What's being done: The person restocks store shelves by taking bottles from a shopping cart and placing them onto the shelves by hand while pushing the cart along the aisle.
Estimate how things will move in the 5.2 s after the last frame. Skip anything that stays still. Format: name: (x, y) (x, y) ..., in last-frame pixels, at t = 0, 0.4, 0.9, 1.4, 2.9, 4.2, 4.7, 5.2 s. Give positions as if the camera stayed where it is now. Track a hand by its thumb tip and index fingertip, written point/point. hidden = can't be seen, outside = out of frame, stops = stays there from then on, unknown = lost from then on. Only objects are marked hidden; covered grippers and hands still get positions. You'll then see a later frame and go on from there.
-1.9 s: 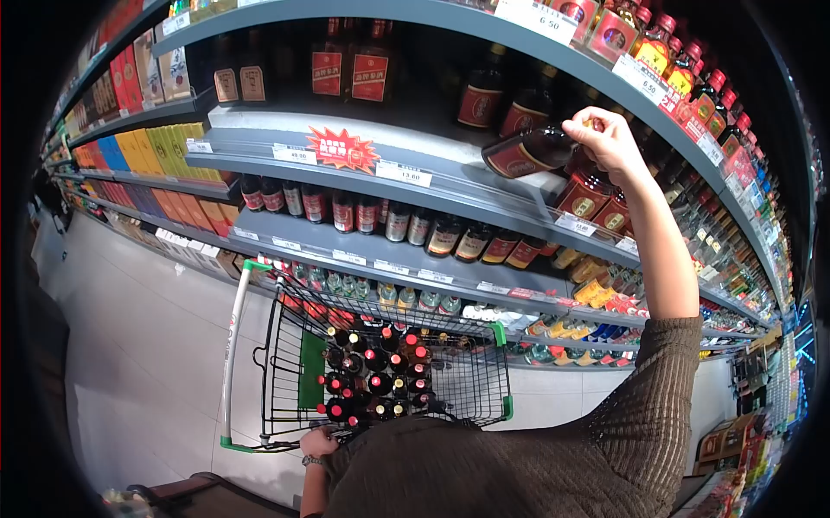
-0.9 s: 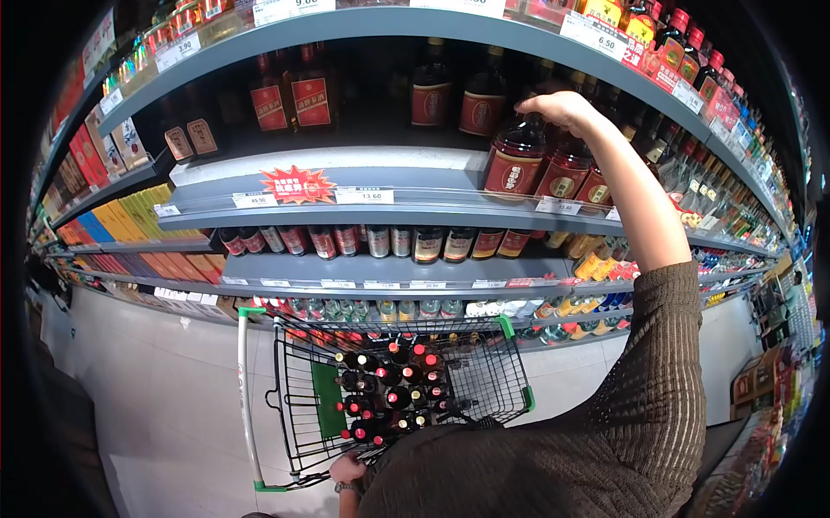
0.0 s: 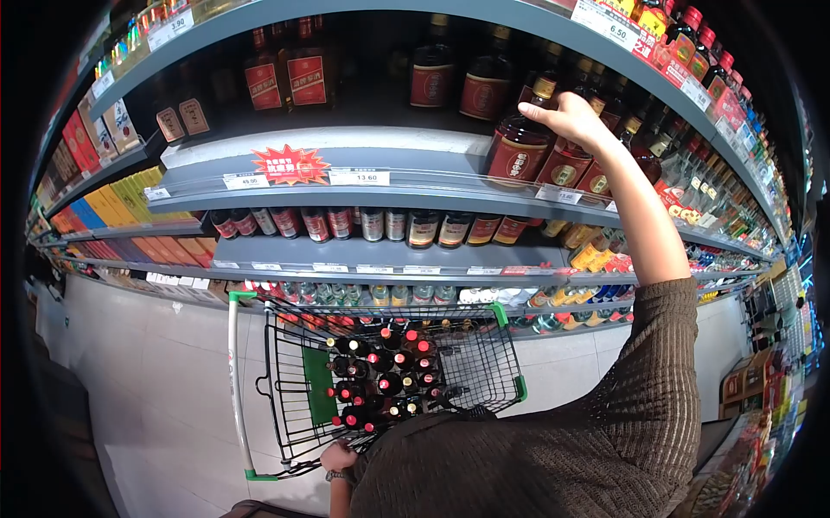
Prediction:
shopping cart with green trim: (379, 373) (379, 373) (378, 373) (373, 373) (373, 367) (342, 381) (342, 381) (374, 370)
dark gold-capped bottle with maroon label: hidden hidden hidden hidden (439, 398) (404, 379) (404, 341) (450, 118)
left hand: (350, 450)/(346, 443) (350, 451)/(347, 444) (349, 450)/(348, 442) (350, 450)/(347, 442) (349, 450)/(349, 445) (393, 420)/(381, 391) (387, 411)/(366, 384) (347, 446)/(337, 441)
right hand: (520, 107)/(551, 123) (514, 118)/(541, 122) (528, 97)/(546, 119) (515, 177)/(528, 156) (440, 399)/(442, 397) (411, 346)/(405, 330) (410, 299)/(394, 292) (457, 61)/(469, 57)

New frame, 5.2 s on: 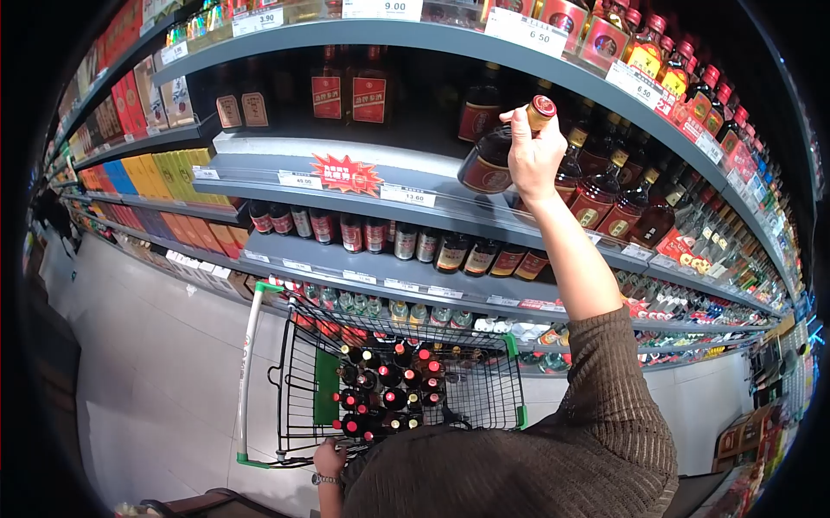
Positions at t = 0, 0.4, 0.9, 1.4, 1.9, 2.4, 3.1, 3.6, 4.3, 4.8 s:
dark gold-capped bottle with maroon label: hidden hidden hidden hidden (433, 409) (433, 410) (441, 400) (403, 400) (406, 335) (428, 153)
left hand: (345, 449)/(336, 443) (346, 448)/(339, 442) (345, 448)/(338, 442) (346, 446)/(338, 441) (344, 449)/(341, 445) (344, 450)/(342, 447) (366, 430)/(357, 422) (398, 414)/(386, 386) (372, 409)/(359, 393) (347, 449)/(341, 444)
right hand: (513, 109)/(521, 106) (507, 114)/(519, 124) (504, 119)/(522, 141) (427, 334)/(423, 327) (433, 405)/(429, 394) (432, 408)/(434, 407) (459, 401)/(460, 403) (432, 403)/(430, 403) (434, 322)/(424, 302) (430, 112)/(435, 112)

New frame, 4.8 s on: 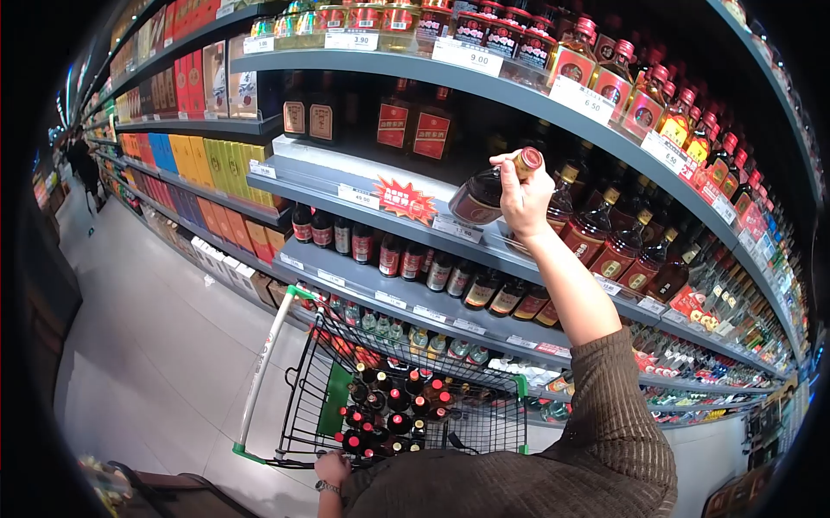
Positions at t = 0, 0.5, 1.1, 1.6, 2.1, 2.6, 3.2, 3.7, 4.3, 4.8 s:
dark gold-capped bottle with maroon label: (488, 194) (492, 201) (501, 205) (503, 197) stops
dark gold-capped bottle with maroon label: hidden hidden hidden hidden hidden (431, 428) (450, 435) (433, 412) (413, 424) (443, 215)
left hand: (348, 461)/(342, 455) (347, 460)/(341, 454) (344, 460)/(340, 454) (346, 458)/(341, 452) (345, 459)/(343, 455) (344, 459)/(343, 456) (348, 459)/(345, 455) (424, 423)/(423, 390) (429, 448)/(415, 413) (340, 449)/(330, 437)
right hand: (501, 160)/(503, 160) (500, 150)/(512, 166) (504, 155)/(522, 173) (450, 342)/(445, 335) (439, 420)/(435, 407) (435, 416)/(436, 414) (459, 429)/(464, 432) (460, 403)/(469, 409) (426, 416)/(424, 396) (466, 216)/(485, 189)

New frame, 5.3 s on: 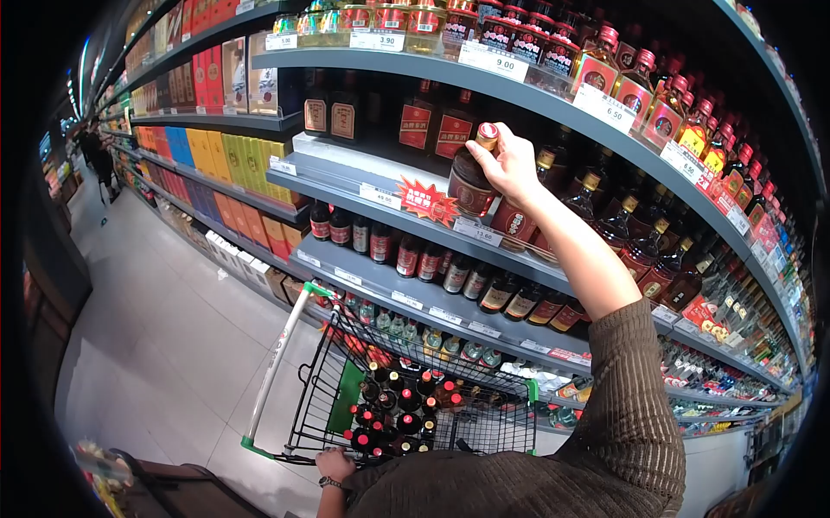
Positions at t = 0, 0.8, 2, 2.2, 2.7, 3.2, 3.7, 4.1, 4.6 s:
shopping cart with green trim: (399, 395) (401, 400) (406, 402) (407, 407) (405, 405) (389, 413) (383, 418) (379, 422) (358, 420)
dark gold-capped bottle with maroon label: (473, 177) (482, 183) (484, 191) stops
left hand: (347, 459)/(343, 454) (347, 460)/(345, 453) (346, 459)/(344, 450) (346, 460)/(344, 451) (334, 460)/(331, 452) (319, 455)/(317, 447) (309, 444)/(303, 445) (299, 448)/(295, 449) (276, 442)/(275, 442)
right hand: (468, 147)/(483, 136) (487, 143)/(501, 156) (483, 302)/(483, 287) (474, 417)/(483, 401) (467, 467)/(488, 461) unknown

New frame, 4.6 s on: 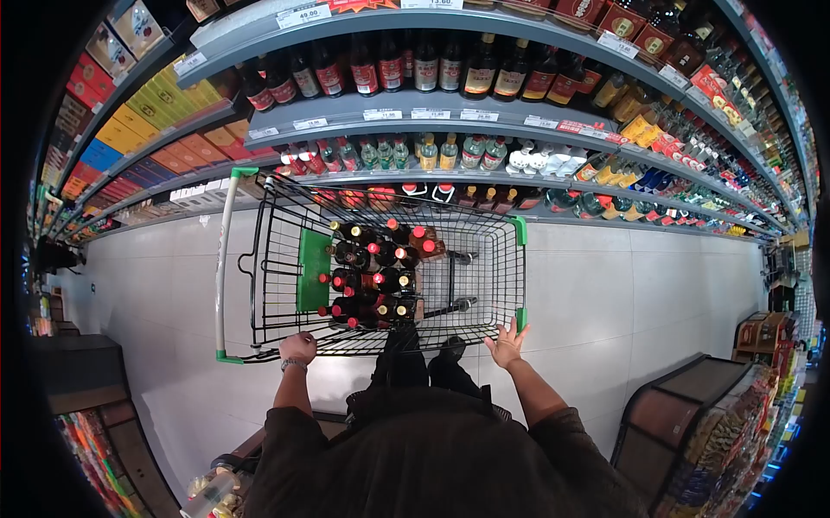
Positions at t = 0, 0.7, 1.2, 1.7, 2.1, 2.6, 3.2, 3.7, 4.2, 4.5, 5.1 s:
shopping cart with green trim: (379, 269) (328, 251) (314, 241) (309, 221) (308, 224) (306, 225) (311, 221) (302, 216) (285, 207) stops
amber liquor bottle with red cap: (432, 250) (432, 250) (432, 250) (432, 250) (432, 250) (432, 250) (432, 250) (432, 250) (366, 206) (367, 210) (362, 213)
left hand: (310, 339)/(310, 340) (269, 322)/(269, 321) (252, 304)/(254, 302) (248, 287)/(249, 286) (247, 286)/(248, 285) (248, 287)/(249, 289) (247, 288)/(250, 286) (245, 285)/(248, 283) stops
right hand: (483, 339)/(499, 325) (439, 320)/(454, 310) (417, 307)/(434, 298) (407, 279)/(426, 271) (408, 282)/(424, 274) (408, 280)/(425, 274) (409, 283)/(426, 280) (357, 202)/(374, 202) (361, 193)/(361, 206) (362, 200)/(359, 205) (370, 214)/(376, 221)

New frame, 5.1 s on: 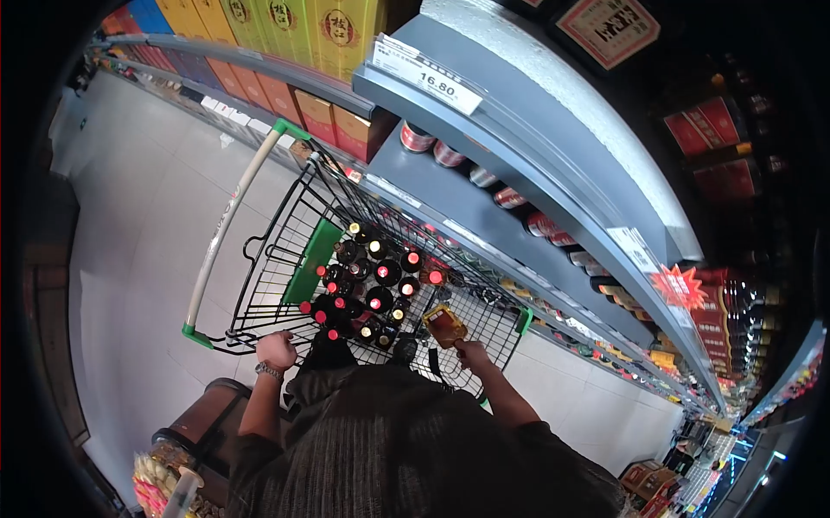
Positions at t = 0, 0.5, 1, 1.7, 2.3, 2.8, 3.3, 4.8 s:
shopping cart with green trim: (370, 278) (369, 299) (369, 299) (380, 306) stops
amber liquor bottle with red cap: (444, 326) (417, 364) (388, 401) outside (735, 319) (722, 288) (729, 295) (725, 300)
left hand: (287, 344)/(290, 338) (356, 335)/(387, 334) (343, 387)/(386, 390) (310, 347)/(301, 331) (299, 349)/(294, 345) stops
right hand: (456, 340)/(459, 351) (484, 416)/(471, 395) (405, 479)/(420, 436) outside (793, 275)/(777, 281) (766, 247)/(753, 266) (805, 310)/(796, 304) (765, 277)/(785, 278)

